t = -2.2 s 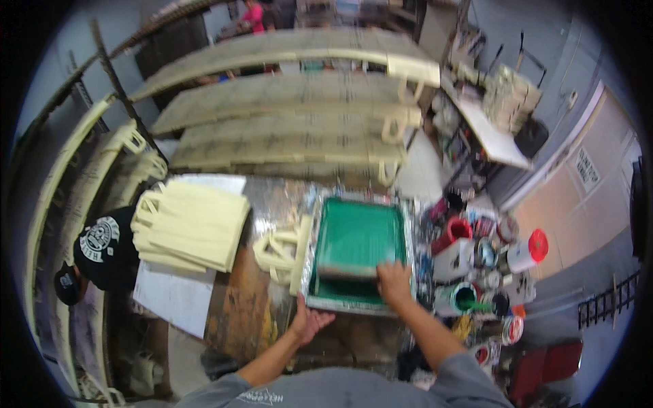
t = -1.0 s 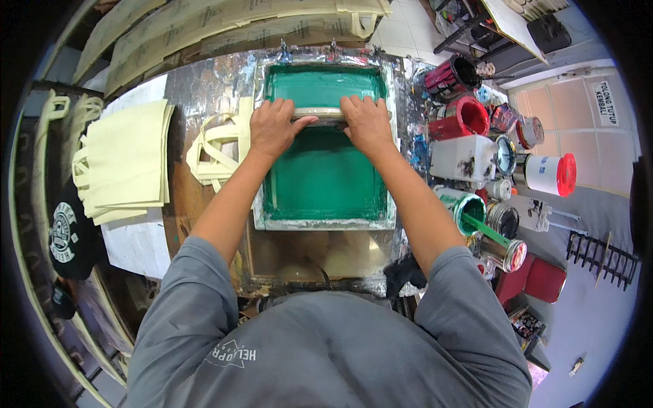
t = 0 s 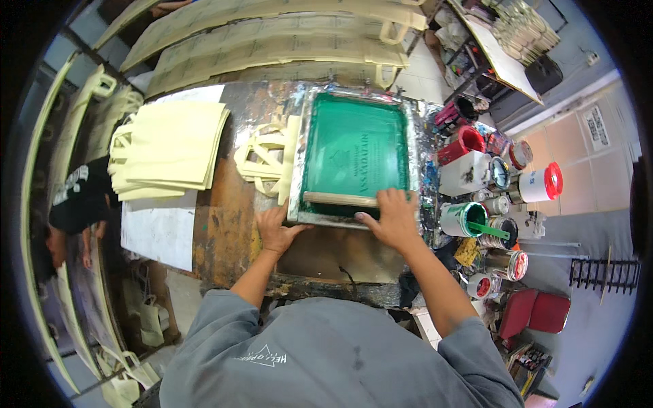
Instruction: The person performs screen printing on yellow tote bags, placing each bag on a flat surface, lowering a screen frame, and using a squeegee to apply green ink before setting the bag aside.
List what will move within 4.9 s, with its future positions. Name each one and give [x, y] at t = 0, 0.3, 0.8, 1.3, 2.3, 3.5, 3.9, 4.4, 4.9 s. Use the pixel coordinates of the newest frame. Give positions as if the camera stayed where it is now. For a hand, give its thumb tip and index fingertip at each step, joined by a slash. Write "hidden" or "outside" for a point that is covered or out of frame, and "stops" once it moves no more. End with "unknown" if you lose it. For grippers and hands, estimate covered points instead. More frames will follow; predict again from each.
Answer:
wooden squeegee: [355, 201] [374, 120] [381, 77] [377, 79] [384, 92] [383, 76] [385, 76] [380, 68] [379, 63]
screen printing frame with green ink: [355, 156] [353, 121] [372, 105] [362, 102] [367, 113] [369, 102] [377, 105] [371, 97] [354, 89]
yellow tote bag: [288, 160] [288, 160] [341, 169] [333, 162] [239, 159] [128, 236] [128, 236] [128, 236] hidden
yellow tote bag: hidden hidden hidden [249, 249] [249, 249] [288, 164] [349, 159] [357, 164] [354, 165]
left hand: [310, 227]/[290, 196] [315, 160]/[276, 136] [297, 189]/[276, 181] [269, 140]/[263, 121] [149, 149]/[151, 145] [275, 190]/[292, 171] [349, 200]/[359, 186] [367, 216]/[367, 195] [364, 148]/[361, 123]
right hand: [360, 216]/[383, 199] [392, 139]/[423, 128] [395, 81]/[428, 87] [406, 85]/[435, 95] [402, 96]/[430, 104] [402, 77]/[433, 90] [398, 79]/[430, 89] [399, 62]/[422, 71] [394, 54]/[426, 80]

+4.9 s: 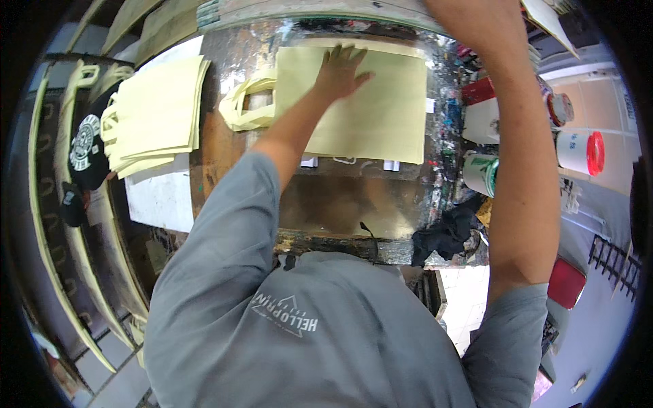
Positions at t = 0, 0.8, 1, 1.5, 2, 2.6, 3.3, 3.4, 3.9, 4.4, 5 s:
wooden squeegee: outside outside outside outside outside outside outside outside [361, 115] [363, 98] [357, 30]
screen printing frame with green ink: [326, 10] [333, 5] [348, 5] [365, 17] [361, 26] [353, 37] [338, 13] [341, 7] [356, 92] stops
yellow tote bag: [350, 104] [340, 97] [325, 108] [323, 116] [336, 107] [347, 105] [277, 101] stops
left hand: [369, 82]/[362, 52] [335, 153]/[322, 129] [298, 158]/[297, 161] [307, 135]/[307, 139] [299, 136]/[299, 139] [298, 149]/[297, 160] [395, 189]/[385, 141] [399, 180]/[379, 124] [257, 153]/[308, 151] [269, 162]/[308, 162] [356, 33]/[336, 20]
right hand: outside outside outside outside/[449, 3] [409, 4]/[447, 11] [390, 5]/[445, 16] outside outside [391, 139]/[396, 107] [384, 110]/[384, 94] [380, 47]/[381, 29]

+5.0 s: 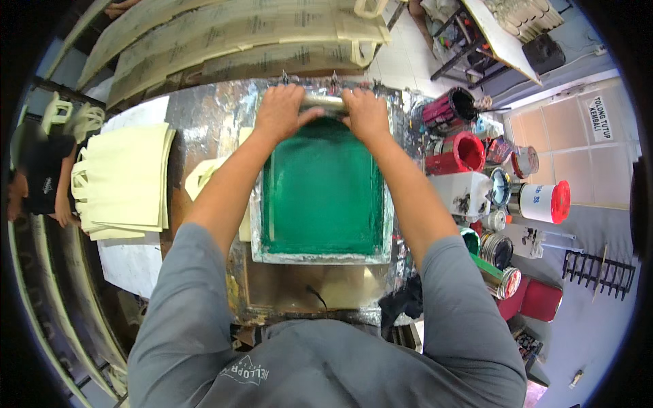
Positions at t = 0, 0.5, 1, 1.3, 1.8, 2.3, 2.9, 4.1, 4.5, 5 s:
wooden squeegee: [322, 103] [324, 180] [322, 233] [324, 237] [321, 99] [330, 100] [339, 105] [323, 187] [324, 205] [322, 193]
screen printing frame with green ink: [322, 184] [322, 184] [322, 184] [323, 184] [315, 127] [313, 128] [329, 130] [319, 177] [323, 179] [322, 174]
yellow tote bag: [243, 189] [243, 189] [243, 189] [243, 189] [315, 176] [297, 195] [78, 280] stops
left hand: [322, 109]/[301, 94] [322, 189]/[296, 181] [288, 255]/[262, 231] [272, 257]/[251, 228] [260, 216]/[232, 209] [233, 198]/[229, 196] [116, 213]/[94, 206] [177, 243]/[249, 206] [229, 245]/[268, 234] [232, 247]/[273, 239]
right hand: [345, 119]/[347, 99] [349, 194]/[346, 174] [342, 245]/[345, 230] [330, 252]/[351, 235] [363, 110]/[417, 113] [360, 108]/[415, 114] [363, 115]/[417, 113] [360, 205]/[374, 175] [353, 225]/[357, 198] [350, 203]/[345, 190]

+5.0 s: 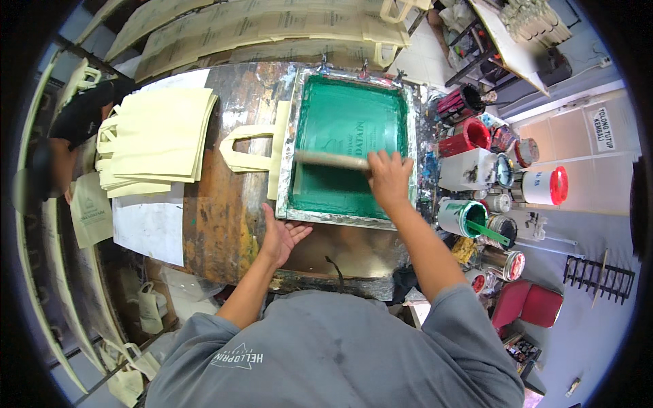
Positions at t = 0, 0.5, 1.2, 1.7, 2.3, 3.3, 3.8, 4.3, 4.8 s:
wooden squeegee: [349, 162] [355, 91] [349, 96] [351, 143] [343, 197] [366, 74] [372, 45] [378, 63] [367, 52]
screen printing frame with green ink: [350, 146] [349, 153] [352, 147] [352, 147] [352, 147] [355, 103] [355, 79] [367, 97] [351, 89]
yellow tote bag: [276, 150] [276, 150] [276, 150] [276, 150] [276, 150] [339, 150] [335, 147] [194, 138] [205, 134]
left hand: [261, 203]/[298, 205] [266, 200]/[299, 211] [353, 104]/[329, 90] [350, 150]/[326, 139] [308, 217]/[285, 183] [292, 182]/[264, 178] [260, 143]/[257, 144] [149, 160]/[133, 157] [367, 241]/[362, 198]
right hand: [373, 173]/[370, 160] [375, 111]/[381, 91] [369, 111]/[369, 93] [371, 157]/[370, 137] [361, 208]/[364, 193] [388, 77]/[425, 88] [388, 46]/[423, 60] [388, 61]/[424, 65] [386, 48]/[423, 66]

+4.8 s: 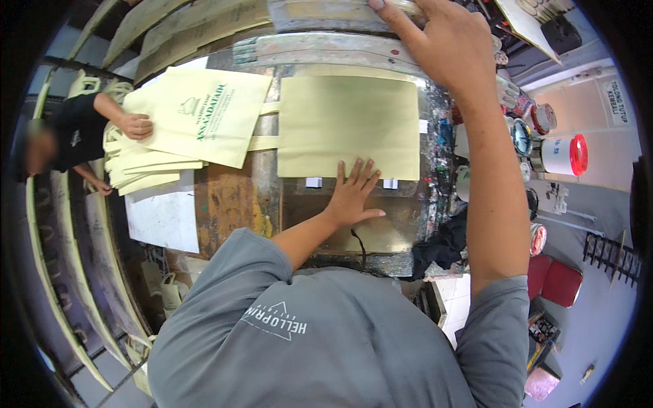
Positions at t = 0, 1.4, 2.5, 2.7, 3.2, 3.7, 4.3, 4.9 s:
wooden squeegee: [357, 12] [360, 81] [356, 109] [355, 157] [355, 181] [366, 87] [367, 20] [379, 28]
screen printing frame with green ink: [347, 53] [358, 116] [358, 118] [358, 118] [358, 118] [363, 90] [361, 61] [370, 65]
yellow tote bag: [348, 129] [348, 129] [348, 129] [348, 129] [348, 129] [348, 129] [340, 119] [196, 138]
left hand: [383, 214]/[375, 169] [266, 183]/[304, 185] [352, 117]/[328, 108] [351, 161]/[328, 150] [310, 195]/[284, 166] [302, 144]/[265, 119] [272, 132]/[268, 135] [226, 148]/[202, 136]
right hand: [376, 5]/[420, 22] [378, 91]/[374, 74] [380, 113]/[377, 108] [379, 159]/[377, 151] [363, 192]/[375, 176] [379, 97]/[418, 95] [381, 15]/[426, 28] [388, 23]/[430, 34]

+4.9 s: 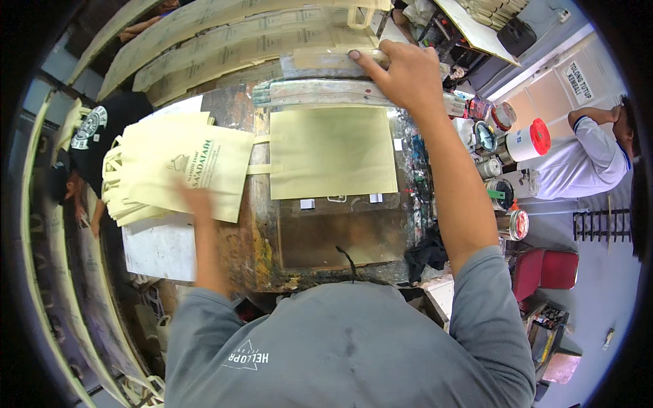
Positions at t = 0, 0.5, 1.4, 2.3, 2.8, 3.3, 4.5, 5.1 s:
wooden squeegee: [347, 62] [329, 48] [346, 179] [332, 101] [333, 141] [335, 182] [338, 65] [348, 78]
screen printing frame with green ink: [342, 94] [327, 80] [336, 142] [338, 144] [338, 144] [338, 144] [342, 92] [337, 97]
yellow tote bag: [333, 152] [333, 152] [333, 152] [333, 152] [333, 152] [333, 152] [329, 153] [161, 183]
left hand: [220, 181]/[197, 171] [371, 228]/[359, 192] [260, 202]/[297, 201] [315, 128]/[297, 112] [329, 147]/[308, 143] [332, 195]/[309, 175] [280, 170]/[270, 169] [113, 216]/[103, 202]
right hand: [354, 57]/[386, 61] [344, 33]/[367, 26] [368, 189]/[367, 168] [345, 106]/[343, 89] [352, 142]/[348, 135] [358, 190]/[356, 174] [351, 59]/[376, 55] [361, 74]/[384, 70]

